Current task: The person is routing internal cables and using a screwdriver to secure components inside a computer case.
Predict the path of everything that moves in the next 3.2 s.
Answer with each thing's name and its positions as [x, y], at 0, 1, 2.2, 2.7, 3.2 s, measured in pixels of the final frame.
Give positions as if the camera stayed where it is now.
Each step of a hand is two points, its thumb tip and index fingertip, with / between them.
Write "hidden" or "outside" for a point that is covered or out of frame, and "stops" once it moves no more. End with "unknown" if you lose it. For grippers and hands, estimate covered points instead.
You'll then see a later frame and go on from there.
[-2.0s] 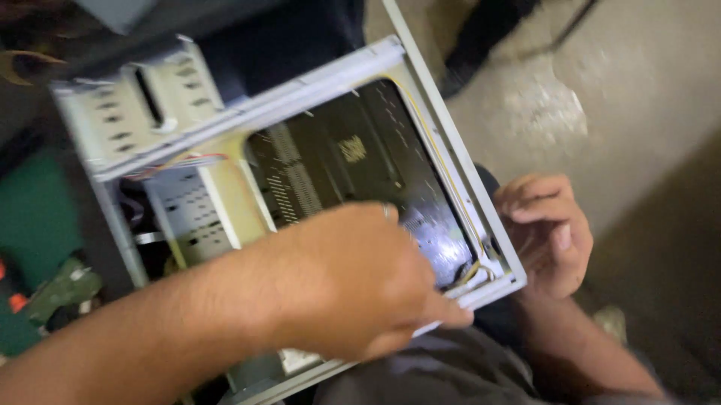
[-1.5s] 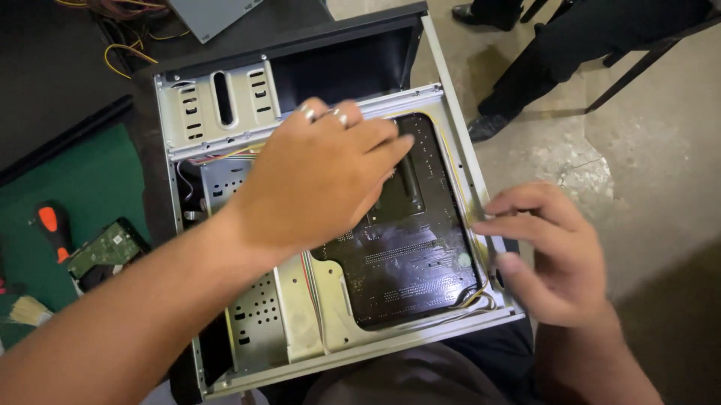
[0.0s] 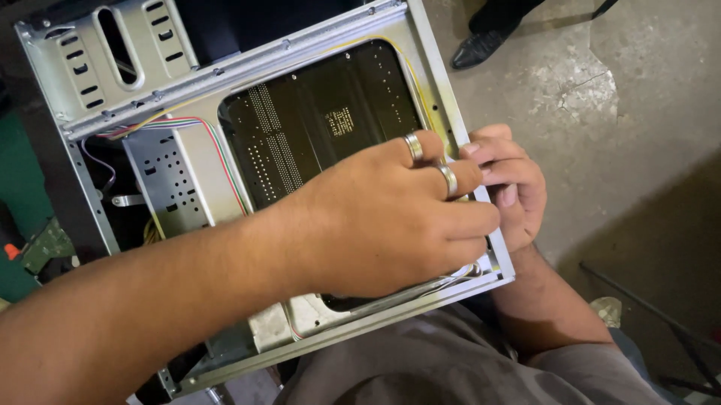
yellow-handled screwdriver: hidden hidden [61, 316] [69, 342] outside
left hand: [471, 229]/[456, 242] [469, 295]/[455, 266] outside [9, 318]/[36, 331] outside

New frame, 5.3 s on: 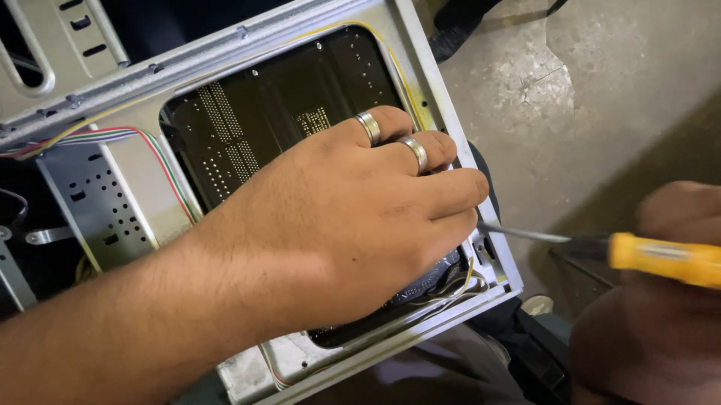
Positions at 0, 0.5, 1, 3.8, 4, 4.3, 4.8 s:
open computer case: [231, 180] [229, 180] [234, 177] [266, 179] [262, 176] [254, 177] [254, 175]
yellow-handled screwdriver: [636, 252] hidden hidden [617, 309] [608, 322] stops
thin yellow and white cable: [377, 34] [376, 39] [379, 36] [414, 39] [407, 35] [398, 31] [396, 34]
left hand: [425, 219]/[429, 232] [431, 219]/[426, 234] [427, 221]/[432, 233] [446, 290]/[475, 256] [453, 291]/[474, 260] [450, 291]/[468, 256] [454, 285]/[472, 252]

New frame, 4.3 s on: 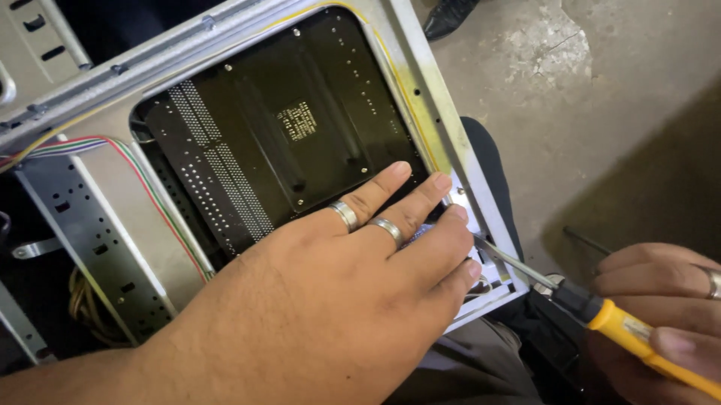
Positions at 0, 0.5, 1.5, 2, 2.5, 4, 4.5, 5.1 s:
open computer case: [216, 191] [215, 190] [215, 188] [216, 193] [219, 201] [205, 196] [205, 196] [184, 209]
yellow-handled screwdriver: [614, 323] [613, 323] [618, 326] [651, 316] [623, 326] [634, 312] [608, 285] outside
thin yellow and white cable: [363, 17] [360, 21] [360, 24] [362, 26] [368, 31] [362, 24] stops
left hand: [436, 305]/[458, 263] [440, 301]/[463, 259] [438, 299]/[459, 258] [454, 285]/[464, 239] [405, 259]/[438, 234] [392, 260]/[435, 205] [357, 207]/[416, 163] [223, 38]/[261, 43]
right hand: [593, 323]/[632, 340] [597, 322]/[651, 338] [586, 302]/[603, 332] [701, 314]/[642, 315] [646, 357]/[656, 346] [701, 375]/[653, 335] outside/[661, 281] outside

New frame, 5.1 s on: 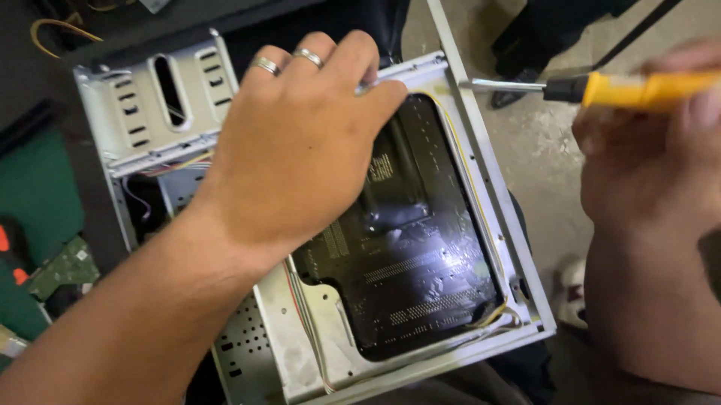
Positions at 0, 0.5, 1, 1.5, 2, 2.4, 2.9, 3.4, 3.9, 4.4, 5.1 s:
open computer case: [293, 214] [293, 189] [293, 167] [284, 159] [285, 166] [287, 171] [285, 174] [285, 172] [285, 179] [275, 190] [270, 190]
yellow-handled screwdriver: [608, 90] [578, 65] outside [558, 4] [557, 55] [553, 38] [579, 28] [561, 52] [604, 54] outside [362, 14]
thin yellow and white cable: [439, 104] [436, 90] [439, 93] [434, 89] [438, 101] [440, 105] [438, 107] [441, 107] [423, 98] stops
left hand: [348, 108]/[367, 113] [350, 125]/[411, 80] [355, 120]/[417, 79] [358, 110]/[412, 70] [350, 123]/[414, 74] [353, 128]/[415, 78] [352, 125]/[416, 83] [356, 124]/[417, 76] [320, 122]/[410, 74] [279, 143]/[316, 134] [211, 140]/[222, 163]
right hand: [700, 106]/[667, 72] [645, 54]/[606, 42] outside outside [610, 9]/[577, 14] [617, 4]/outside outside outside/[580, 19] [660, 20]/[623, 24] outside outside

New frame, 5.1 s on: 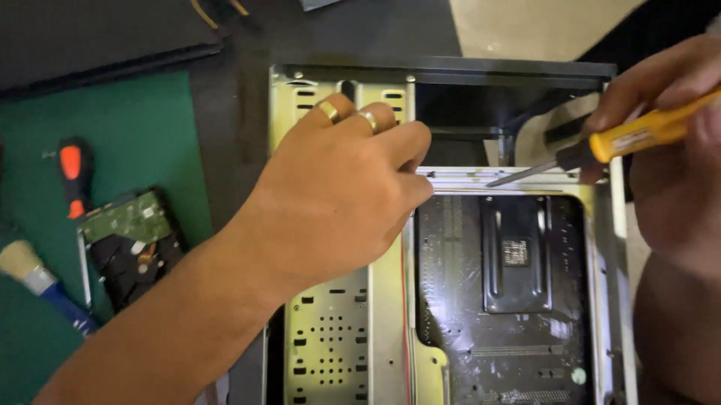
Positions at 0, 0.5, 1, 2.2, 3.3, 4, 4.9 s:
open computer case: [434, 247] [432, 245] [441, 243] [438, 235] [429, 229] [428, 230] [437, 229]
yellow-handled screwdriver: [617, 142] outside outside outside [697, 122] outside outside
left hand: [396, 184]/[393, 206] [473, 224]/[529, 194] [491, 209]/[549, 186] [558, 187]/[530, 177] [562, 185]/[542, 177] [565, 182]/[545, 170] [546, 200]/[543, 194]
right hand: [706, 106]/[658, 107] outside outside outside outside/[718, 92] outside outside

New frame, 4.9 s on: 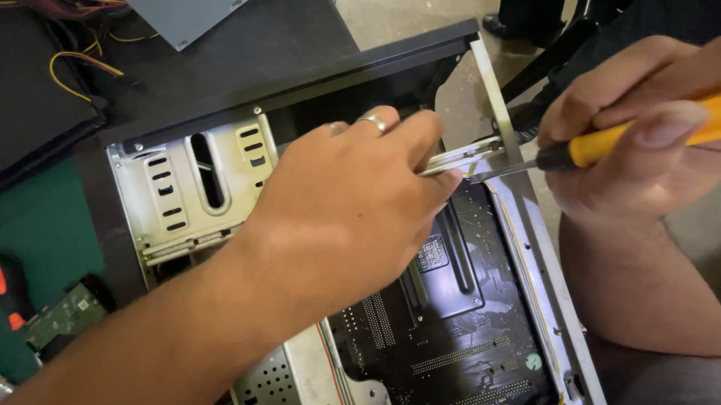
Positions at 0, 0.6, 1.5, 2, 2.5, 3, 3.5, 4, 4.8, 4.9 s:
open computer case: [327, 264] [331, 263] [331, 266] [337, 271] [333, 272] [336, 271] [337, 273] [330, 277] stops
yellow-handled screwdriver: [603, 143] [592, 162] [618, 168] [632, 172] [625, 166] [626, 177] [619, 203] [628, 156] [558, 75] [560, 72]
thin yellow and white cable: [482, 180] [487, 180] [490, 182] [498, 187] [494, 187] [496, 186] [496, 186] [491, 186] [487, 191] [487, 191]
left hand: [431, 199]/[434, 190] [423, 204]/[422, 195] [424, 201]/[420, 203] [416, 209]/[433, 188] [422, 207]/[413, 210] [404, 198]/[424, 200] [396, 201]/[408, 222] [424, 223]/[424, 203] [416, 203]/[419, 190] [410, 185]/[412, 180]
right hand: [673, 112]/[618, 111] [651, 160]/[604, 135] [592, 159]/[620, 138] [628, 145]/[629, 136] [694, 135]/[631, 134] [660, 155]/[624, 145] [568, 184]/[569, 169] [607, 113]/[609, 134] outside/[528, 82] outside/[531, 82]

